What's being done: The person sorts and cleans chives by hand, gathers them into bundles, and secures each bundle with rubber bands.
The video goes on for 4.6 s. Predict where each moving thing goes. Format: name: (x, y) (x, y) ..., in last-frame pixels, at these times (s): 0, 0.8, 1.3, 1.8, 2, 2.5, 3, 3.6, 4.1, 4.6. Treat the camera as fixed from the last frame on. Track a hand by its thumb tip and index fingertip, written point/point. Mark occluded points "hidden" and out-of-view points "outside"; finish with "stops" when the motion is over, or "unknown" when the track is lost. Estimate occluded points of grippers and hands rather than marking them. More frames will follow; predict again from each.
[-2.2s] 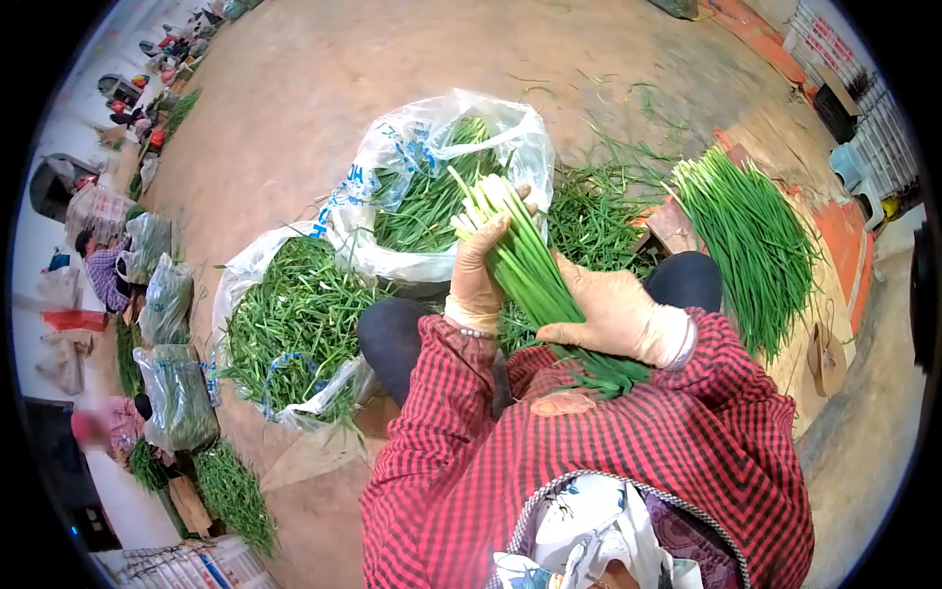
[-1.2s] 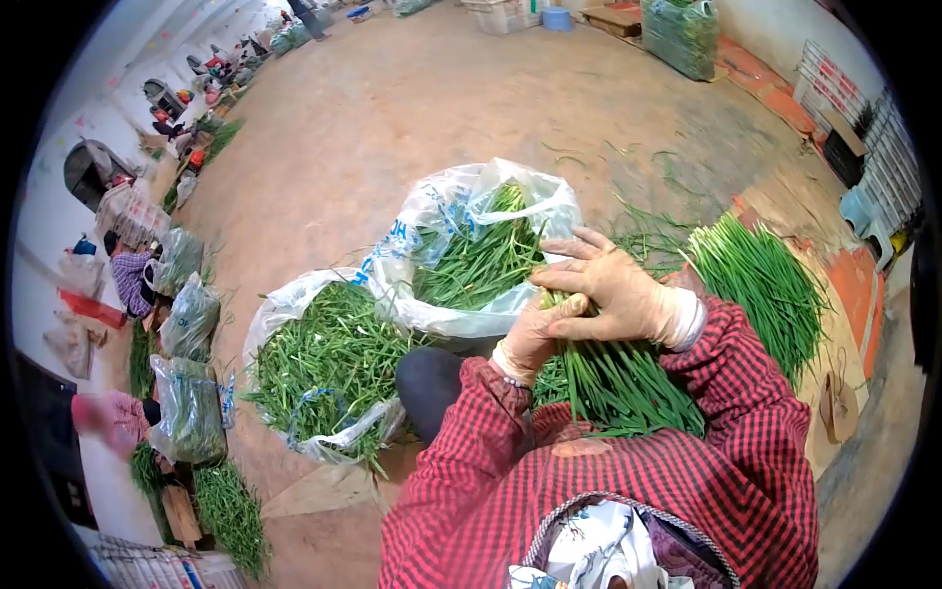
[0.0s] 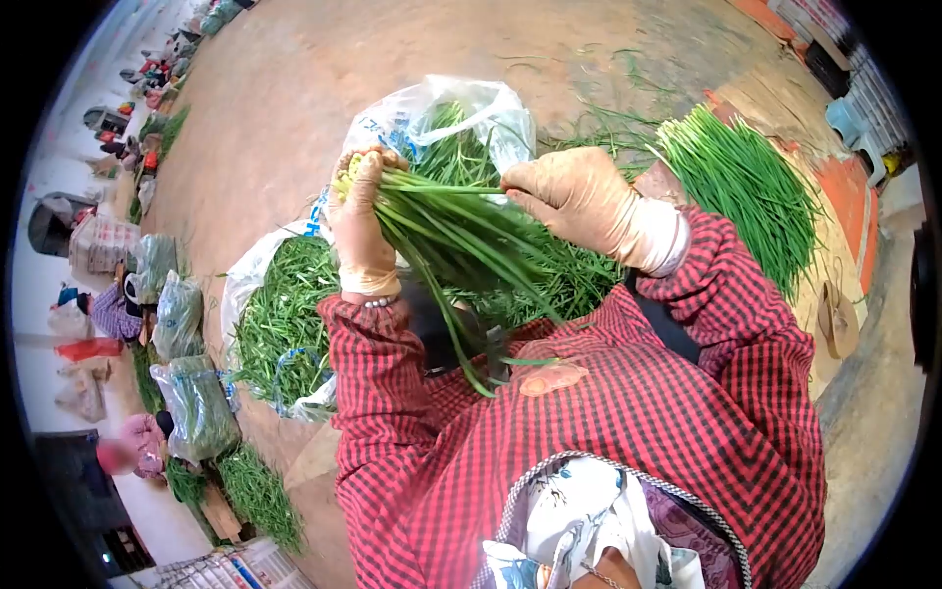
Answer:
bunch of green chives: (442, 228) (562, 210) (561, 211) (480, 196) (486, 177) (714, 53) (724, 169) (718, 165) stops
left hand: (362, 157)/(368, 146) (512, 106)/(512, 94) (531, 122)/(523, 110) (419, 120)/(417, 110) (436, 105)/(432, 89) outside (701, 172)/(688, 175) (717, 165)/(715, 173) (659, 143)/(661, 165) (677, 135)/(671, 140)
right hand: (512, 197)/(517, 189) (548, 176)/(549, 153) (541, 180)/(543, 172) (571, 249)/(570, 232) (536, 216)/(547, 117) (668, 109)/(672, 38) (713, 165)/(729, 133) (700, 133)/(703, 135) (700, 133)/(703, 131) (697, 142)/(706, 130)

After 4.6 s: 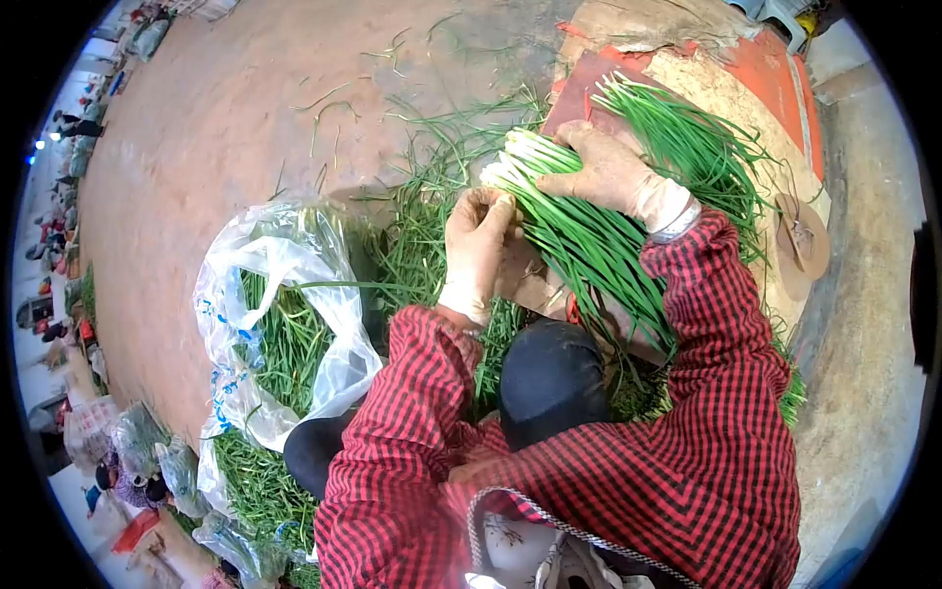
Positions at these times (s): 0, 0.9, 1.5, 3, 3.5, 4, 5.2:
bunch of green chives: (577, 224) (592, 205) (593, 212) (576, 211) stops
red tie band: (571, 308) (571, 308) (571, 308) (571, 308) (577, 304) (596, 110) (555, 273)
left hand: (506, 195)/(502, 200) (567, 185)/(558, 133) (555, 190)/(555, 144) (557, 281)/(537, 260) (569, 278)/(553, 268) (571, 290)/(552, 276) (540, 291)/(538, 288)
right hand: (545, 181)/(560, 136) (567, 137)/(563, 115) (566, 151)/(561, 124) (603, 126)/(607, 121) (583, 125)/(591, 115) stops

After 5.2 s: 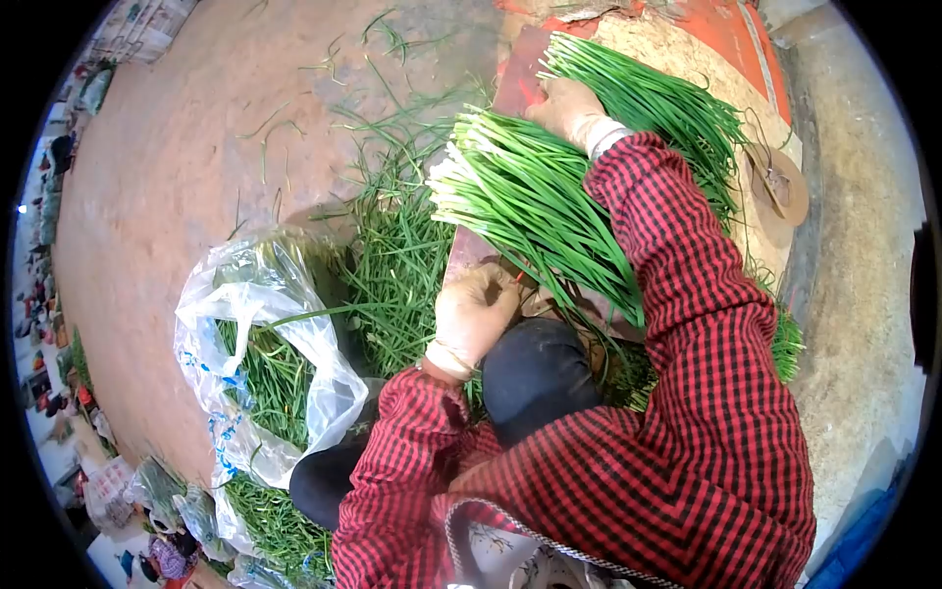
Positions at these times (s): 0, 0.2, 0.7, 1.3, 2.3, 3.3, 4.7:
bunch of green chives: (533, 199) (533, 199) (533, 199) (533, 199) (569, 255) (574, 252) (578, 229)
red tie band: (520, 277) (506, 278) (506, 287) (535, 268) (529, 261) (531, 255) (547, 238)
left hand: (509, 292)/(507, 289) (499, 287)/(502, 286) (493, 278)/(515, 266) (523, 279)/(528, 273) (522, 277)/(526, 273) (514, 263)/(508, 254) (439, 257)/(441, 244)
right hand: (528, 111)/(539, 99) (527, 114)/(548, 108) (525, 111)/(538, 104) (537, 114)/(539, 110) (535, 241)/(520, 230) (531, 232)/(527, 222) (557, 256)/(557, 249)

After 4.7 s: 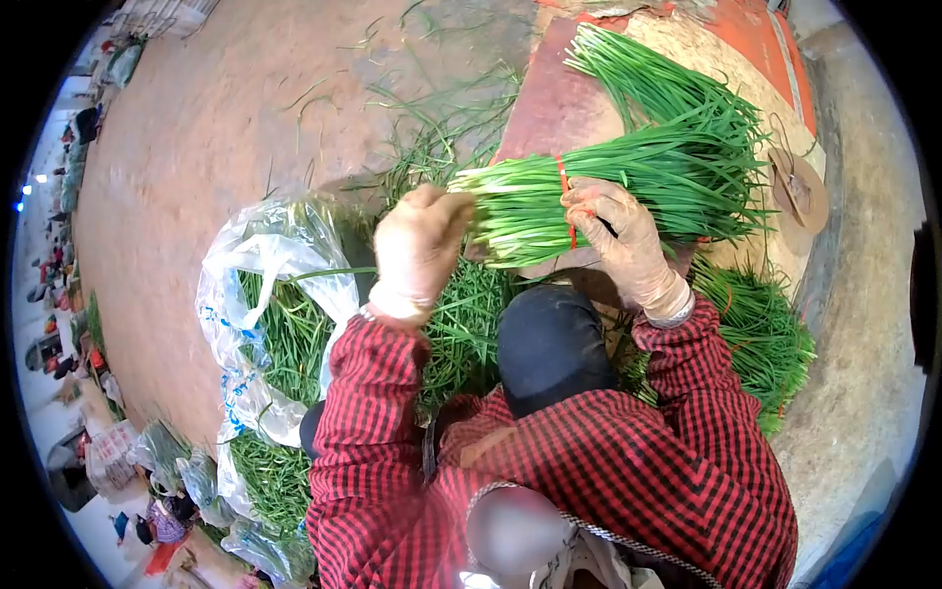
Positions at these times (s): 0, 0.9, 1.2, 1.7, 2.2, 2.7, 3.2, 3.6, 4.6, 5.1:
bunch of green chives: (596, 194) (641, 176) (640, 172) (671, 125) (654, 168) (571, 138) (596, 154) (593, 152) (251, 445) (263, 453)
red tie band: (567, 199) (602, 201) (596, 190) (586, 157) (531, 204) (513, 194) (562, 226) (526, 199) (235, 424) (253, 434)
left hand: (466, 212)/(468, 200) (572, 247)/(565, 147) (567, 236)/(551, 144) (620, 242)/(589, 102) (559, 220)/(568, 169) (516, 246)/(460, 200) (564, 259)/(511, 153) (533, 231)/(516, 174) (236, 450)/(243, 410) (256, 460)/(263, 421)
right hand: (576, 218)/(576, 212) (609, 169)/(612, 163) (596, 153)/(591, 144) (598, 272)/(629, 188) (549, 249)/(549, 211) (558, 250)/(556, 217) (584, 235)/(585, 266) (507, 239)/(505, 249) (450, 434)/(419, 370) (400, 481)/(410, 475)

